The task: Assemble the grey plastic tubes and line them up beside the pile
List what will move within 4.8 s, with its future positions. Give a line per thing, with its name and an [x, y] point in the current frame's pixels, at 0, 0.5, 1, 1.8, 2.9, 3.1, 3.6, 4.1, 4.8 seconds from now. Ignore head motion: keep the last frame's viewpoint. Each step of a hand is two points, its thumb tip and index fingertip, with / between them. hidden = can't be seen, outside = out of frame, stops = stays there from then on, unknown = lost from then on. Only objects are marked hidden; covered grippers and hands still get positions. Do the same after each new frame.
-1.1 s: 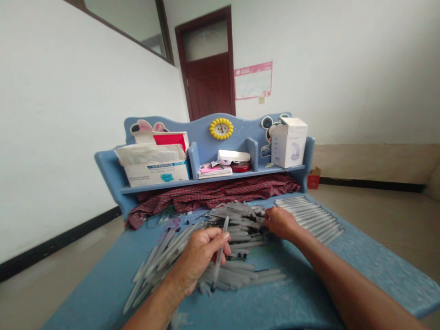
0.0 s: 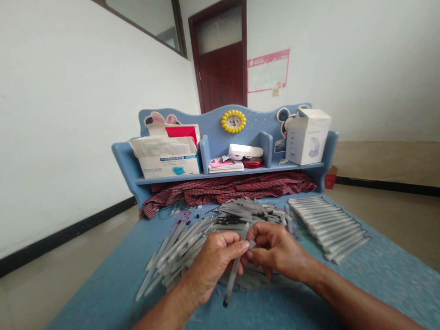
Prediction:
grey plastic pen tube: [236, 263] [240, 260] [247, 249] [245, 234] [311, 195] hidden hidden hidden hidden
left hand: [250, 242]/[247, 256] [254, 246]/[255, 263] [256, 248]/[253, 267] [249, 239]/[240, 261] [252, 244]/[251, 239] [253, 248]/[254, 245] [250, 245]/[252, 245] [247, 241]/[248, 243] [242, 239]/[244, 245]
right hand: [244, 255]/[249, 248] [264, 214]/[261, 219] [259, 231]/[261, 236] [256, 223]/[253, 230] [310, 202]/[309, 202] [324, 205]/[318, 207] [320, 206]/[315, 207] [288, 217]/[287, 216] [266, 208]/[269, 208]

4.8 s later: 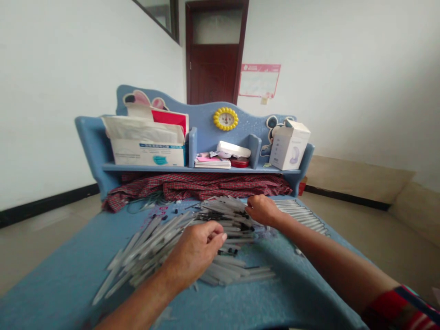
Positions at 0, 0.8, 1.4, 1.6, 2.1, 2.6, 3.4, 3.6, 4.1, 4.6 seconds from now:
grey plastic pen tube: hidden [215, 212] [200, 210] [202, 212] [203, 212] [202, 213] [200, 215] [199, 215] [198, 213] [209, 216]
thin dark pen refill: hidden hidden hidden hidden hidden hidden [247, 238] [245, 238] [231, 234] hidden
left hand: [227, 235]/[228, 241] [216, 216]/[218, 215] [213, 217]/[216, 218] [214, 217]/[215, 218] [215, 219]/[217, 223] [213, 218]/[216, 221] [206, 215]/[207, 218] [206, 215]/[207, 218] [208, 215]/[208, 219] [214, 218]/[215, 219]
right hand: [249, 208]/[251, 208] [241, 210]/[242, 216] [263, 217]/[267, 216] [261, 217]/[268, 219] [258, 214]/[257, 213] [273, 224]/[274, 229] [274, 258]/[288, 273] [273, 258]/[286, 272] [263, 258]/[274, 274] [218, 232]/[226, 239]

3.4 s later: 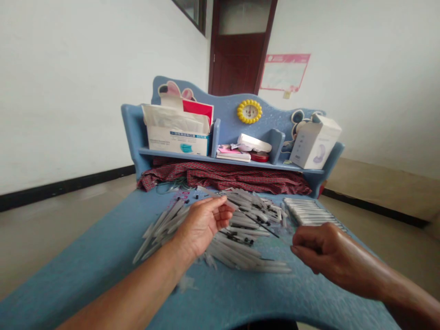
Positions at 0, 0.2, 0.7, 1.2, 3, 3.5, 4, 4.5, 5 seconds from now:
grey plastic pen tube: [221, 200] [221, 200] [220, 198] [231, 202] [224, 196] stops
thin dark pen refill: [265, 227] [264, 227] [251, 221] hidden hidden hidden hidden hidden hidden
left hand: [227, 200]/[228, 203] [227, 200]/[228, 203] [228, 201]/[229, 204] [235, 205]/[236, 205] [230, 200]/[232, 203] [230, 201]/[232, 204] stops
right hand: [293, 250]/[307, 267] [292, 249]/[305, 265] [282, 248]/[293, 265] [239, 217]/[245, 225] [277, 212]/[277, 218] [275, 213]/[276, 217] [271, 211]/[273, 216] [278, 236]/[278, 239] [271, 223]/[271, 225]

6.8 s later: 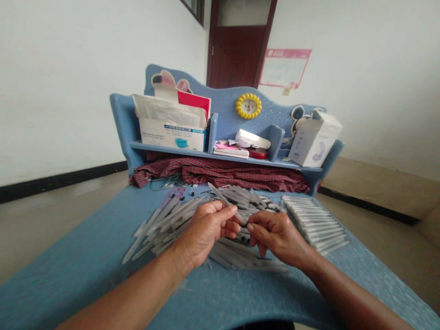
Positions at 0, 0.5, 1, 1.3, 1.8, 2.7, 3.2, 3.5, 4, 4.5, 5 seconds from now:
right hand: [248, 228]/[249, 237] [248, 223]/[248, 232] [249, 223]/[249, 236] [251, 221]/[249, 236] [250, 224]/[247, 237] [252, 222]/[250, 235] [251, 223]/[251, 235] [251, 222]/[251, 235] [251, 225]/[251, 234] [253, 226]/[253, 238] [269, 219]/[272, 222]

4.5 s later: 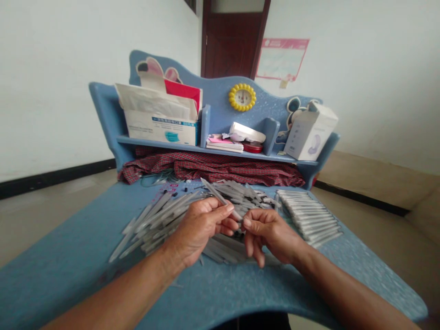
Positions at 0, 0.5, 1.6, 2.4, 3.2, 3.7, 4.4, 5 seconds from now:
grey plastic pen tube: [222, 201] [217, 195] [244, 219] [246, 224] [248, 222] [243, 202] [297, 181] [296, 187]
left hand: [237, 208]/[236, 213] [230, 201]/[232, 205] [242, 227]/[245, 240] [244, 229]/[237, 247] [244, 226]/[237, 243] [237, 213]/[230, 227] [241, 215]/[239, 210] [240, 223]/[240, 225]
right hand: [244, 222]/[245, 233] [262, 214]/[265, 217] [276, 211]/[277, 211] [268, 216]/[269, 220] [265, 214]/[265, 216] [259, 204]/[255, 199] [295, 179]/[293, 185] [302, 189]/[296, 191]

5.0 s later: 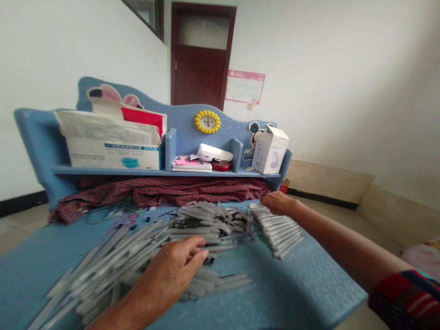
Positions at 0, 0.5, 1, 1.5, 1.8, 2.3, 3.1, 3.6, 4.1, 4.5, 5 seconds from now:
grey plastic pen tube: hidden hidden hidden hidden [212, 212] [175, 218] [184, 228] [163, 223] [165, 225] [173, 227] [189, 231]
thin dark pen refill: hidden hidden hidden hidden hidden hidden hidden [220, 237] [213, 239] [207, 237] hidden
left hand: [207, 252]/[209, 254] [205, 253]/[208, 256] [201, 248]/[205, 249] [201, 248]/[203, 253] [201, 240]/[205, 241] [187, 226]/[188, 228] [191, 231]/[192, 236] [172, 223]/[171, 225] [174, 225]/[174, 226] [179, 226]/[178, 227] [195, 233]/[197, 234]
right hand: [270, 204]/[266, 206] [266, 206]/[263, 208] [243, 216]/[244, 216] [237, 216]/[240, 219] [229, 224]/[232, 234] [206, 230]/[214, 240] [248, 228]/[247, 231] [245, 243]/[253, 249] [235, 245]/[244, 251] [224, 243]/[233, 251] [206, 246]/[217, 251]

